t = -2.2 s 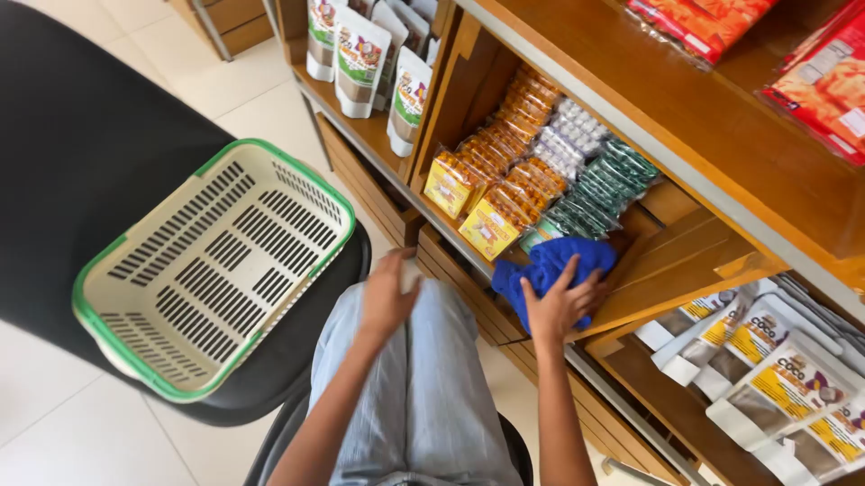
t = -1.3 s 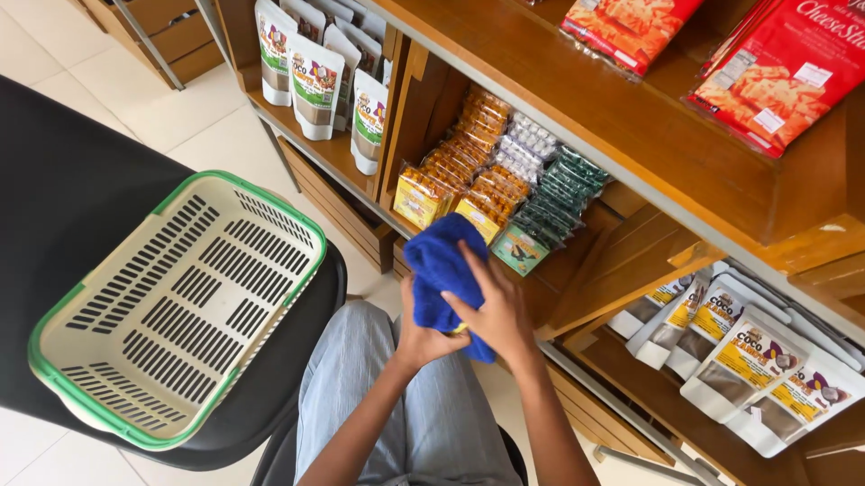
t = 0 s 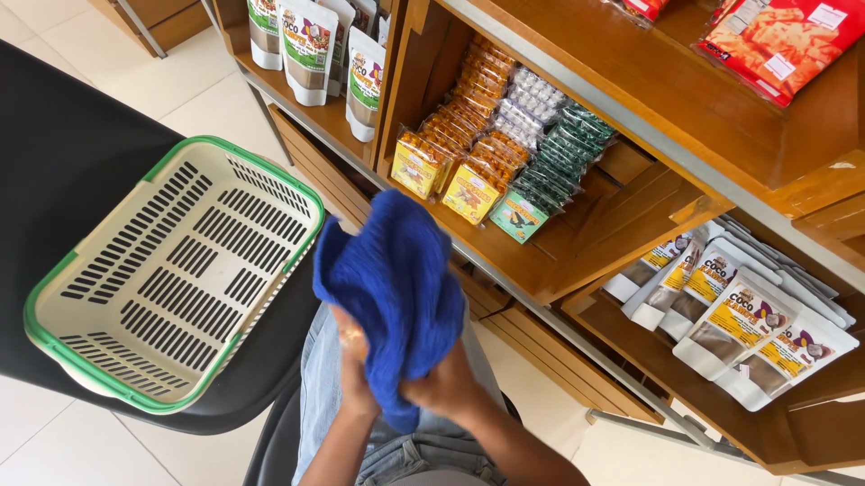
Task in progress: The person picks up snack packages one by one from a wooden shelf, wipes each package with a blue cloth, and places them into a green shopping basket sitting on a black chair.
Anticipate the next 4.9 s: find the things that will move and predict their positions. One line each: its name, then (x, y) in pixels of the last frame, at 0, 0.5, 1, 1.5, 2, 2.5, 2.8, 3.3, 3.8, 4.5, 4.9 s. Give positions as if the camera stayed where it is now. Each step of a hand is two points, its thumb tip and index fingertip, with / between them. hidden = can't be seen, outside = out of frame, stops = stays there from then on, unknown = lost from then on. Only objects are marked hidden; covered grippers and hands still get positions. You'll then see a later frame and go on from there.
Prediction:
blue cloth: (392, 297) (442, 290) (435, 278) (433, 269) (329, 332) (298, 344) (354, 370) (419, 344) (413, 355) (431, 356) (472, 374)
yellow snack package: (354, 335) (383, 341) (382, 291) (366, 288) (343, 284) (323, 281) (260, 279) (225, 237) (237, 223) (248, 212) (248, 212)
left hand: (344, 335)/(343, 272) (363, 358)/(389, 279) (345, 282)/(376, 255) (398, 293)/(384, 264) (332, 305)/(361, 274) (303, 276)/(340, 243) (200, 289)/(237, 248) (185, 235)/(204, 221) (209, 221)/(205, 240) (379, 224)/(352, 203) (507, 230)/(461, 185)
right hand: (386, 376)/(394, 307) (436, 316)/(447, 267) (445, 283)/(457, 259) (443, 312)/(462, 286) (337, 408)/(317, 331) (344, 427)/(344, 367) (429, 397)/(416, 362) (438, 363)/(436, 325) (435, 382)/(420, 344) (464, 396)/(440, 345) (508, 415)/(487, 364)

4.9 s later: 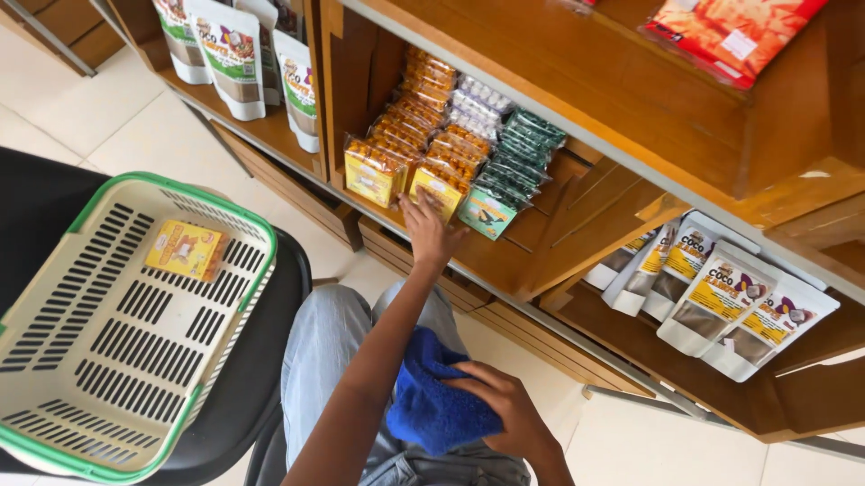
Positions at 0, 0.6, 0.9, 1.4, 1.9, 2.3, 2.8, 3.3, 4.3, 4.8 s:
blue cloth: (437, 396) (448, 366) (472, 353) (457, 354) (393, 401) (381, 387) (391, 363) (438, 329) (308, 419) (366, 398)
yellow snack package: (435, 193) (452, 221) (477, 285) (383, 357) (405, 341) (384, 335) (377, 355) (371, 376) (257, 321) (165, 288)
left hand: (470, 229)/(417, 187) (453, 250)/(412, 205) (471, 330)/(444, 279) (355, 362)/(390, 340) (345, 346)/(408, 327) (308, 352)/(397, 300) (383, 367)/(390, 334) (387, 384)/(380, 330) (285, 344)/(256, 335) (143, 288)/(160, 282)
right hand: (475, 435)/(451, 382) (498, 374)/(488, 345) (494, 340)/(492, 324) (444, 360)/(453, 331) (374, 407)/(379, 347) (345, 400)/(377, 331) (376, 369)/(371, 319) (438, 318)/(420, 293) (346, 454)/(334, 405) (391, 403)/(384, 369)

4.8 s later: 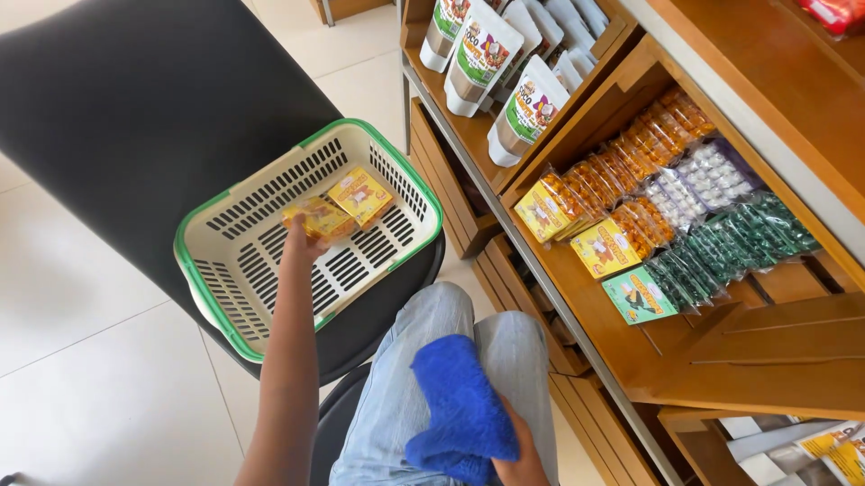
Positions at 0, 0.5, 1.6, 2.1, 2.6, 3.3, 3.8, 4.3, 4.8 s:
blue cloth: (459, 409) (475, 389) hidden (646, 430) (623, 358) (587, 366) (606, 336) (556, 407) (655, 364)
yellow snack package: (319, 220) (324, 215) (339, 210) stops
yellow snack package: (543, 209) (543, 209) (563, 199) (558, 210) (606, 319) (568, 296) (570, 319) (624, 330) (576, 344)
left hand: (302, 211)/(312, 211) (308, 216)/(316, 215) (551, 218)/(532, 180) (571, 240)/(541, 190) (606, 382)/(629, 324) (512, 306)/(552, 286) (567, 358)/(565, 286) (581, 341)/(580, 255) (543, 314)/(551, 289)
right hand: (483, 427)/(485, 391) (503, 395)/(508, 365) unknown

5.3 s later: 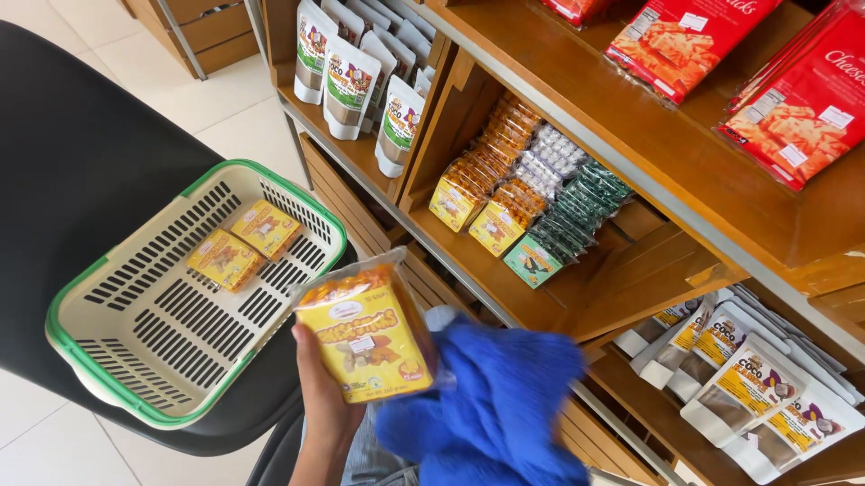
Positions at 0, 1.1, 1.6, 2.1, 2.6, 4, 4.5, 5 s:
blue cloth: (489, 402) (468, 379) (456, 398) (498, 402) (496, 330) (439, 385) (465, 357) (391, 426)
yellow snack package: (365, 333) (173, 304) (187, 301) stops
yellow snack package: (454, 203) (454, 203) (454, 203) (461, 202) (505, 289) (426, 331) (422, 319) (243, 299)
left hand: (302, 327)/(340, 298) (140, 306)/(151, 316) (186, 291)/(147, 298) (477, 229)/(437, 184) (496, 321)/(487, 266) (370, 341)/(416, 325) (423, 346)/(414, 319) (255, 296)/(248, 280)
right hand: outside/(411, 466) (495, 378)/(489, 365) (485, 397)/(476, 388) (562, 416)/(547, 395) (500, 354)/(525, 310) (402, 419)/(416, 351) (463, 361)/(459, 338) (421, 444)/(415, 405)

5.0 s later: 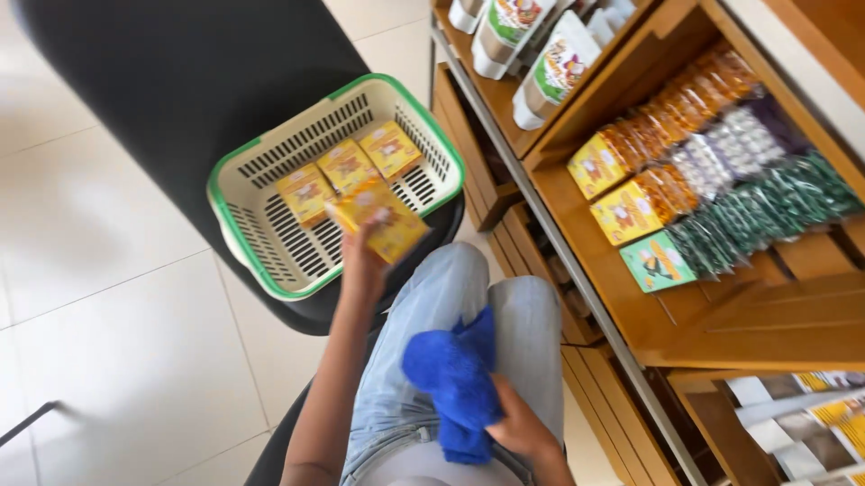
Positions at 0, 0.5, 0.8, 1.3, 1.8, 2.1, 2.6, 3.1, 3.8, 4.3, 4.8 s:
blue cloth: (456, 381) (497, 380) (495, 382) (506, 390) (520, 392) (601, 370) (604, 403) (574, 401) (486, 357) (498, 347) (498, 354)
yellow snack package: (380, 220) (297, 196) (306, 205) stops
yellow snack package: (626, 213) (626, 213) (626, 213) (615, 222) (603, 256) (610, 319) (599, 377) (633, 350) (482, 300) (277, 219) (263, 198)
left hand: (371, 221)/(367, 204) (286, 191)/(277, 188) (318, 181)/(277, 172) (607, 248)/(649, 217) (586, 265)/(603, 248) (597, 318)/(602, 291) (585, 398)/(594, 352) (593, 386)/(585, 324) (445, 280)/(487, 289) (271, 216)/(273, 225) (273, 198)/(220, 220)
right hand: (479, 407)/(483, 370) (520, 383)/(522, 368) (512, 383)/(518, 368) (544, 395)/(552, 386) (574, 395)/(577, 384) (593, 380)/(634, 353) (587, 404)/(596, 344) (623, 378)/(619, 357) (476, 329)/(496, 300) (496, 361)/(514, 322) (500, 367)/(520, 333)

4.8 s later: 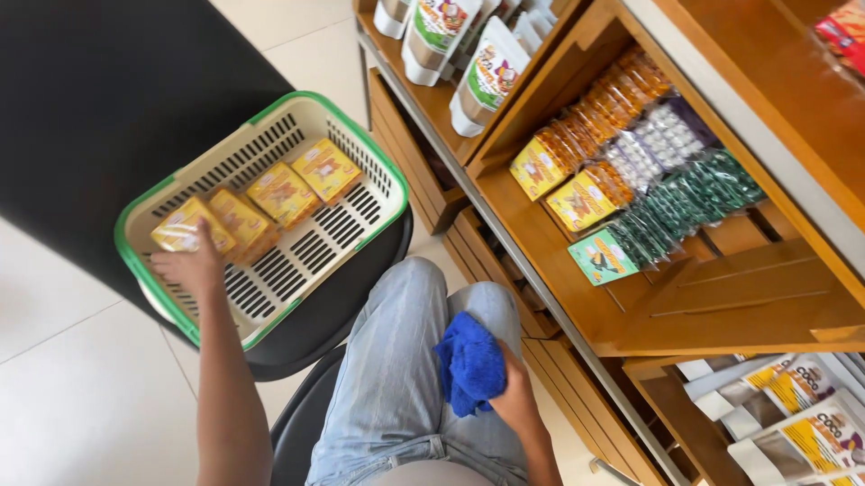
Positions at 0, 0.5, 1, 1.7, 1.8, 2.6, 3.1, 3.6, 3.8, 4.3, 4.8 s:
blue cloth: (470, 362) (478, 366) (500, 368) (511, 380) (510, 376) (527, 393) (517, 379) (459, 350) (445, 366) (512, 350) (500, 367)
yellow snack package: (192, 229) (179, 255) (200, 261) stops
yellow snack package: (580, 201) (580, 201) (580, 201) (558, 219) (570, 214) (508, 389) (503, 333) (489, 288) (446, 293) (344, 216) (298, 170)
left hand: (205, 224)/(146, 257) (189, 249)/(158, 269) (541, 216)/(552, 200) (552, 223)/(564, 204) (555, 232)/(556, 204) (519, 421)/(517, 356) (485, 337)/(498, 306) (410, 303)/(476, 292) (382, 302)/(451, 284) (325, 213)/(340, 202) (289, 166)/(277, 162)
right hand: (474, 375)/(490, 337) (485, 374)/(500, 337) (511, 376)/(524, 344) (535, 387)/(544, 367) (541, 384)/(552, 370) (513, 417)/(526, 345) (528, 353)/(536, 327) (425, 372)/(441, 306) (417, 390)/(418, 347) (543, 338)/(556, 304) (519, 369)/(529, 333)

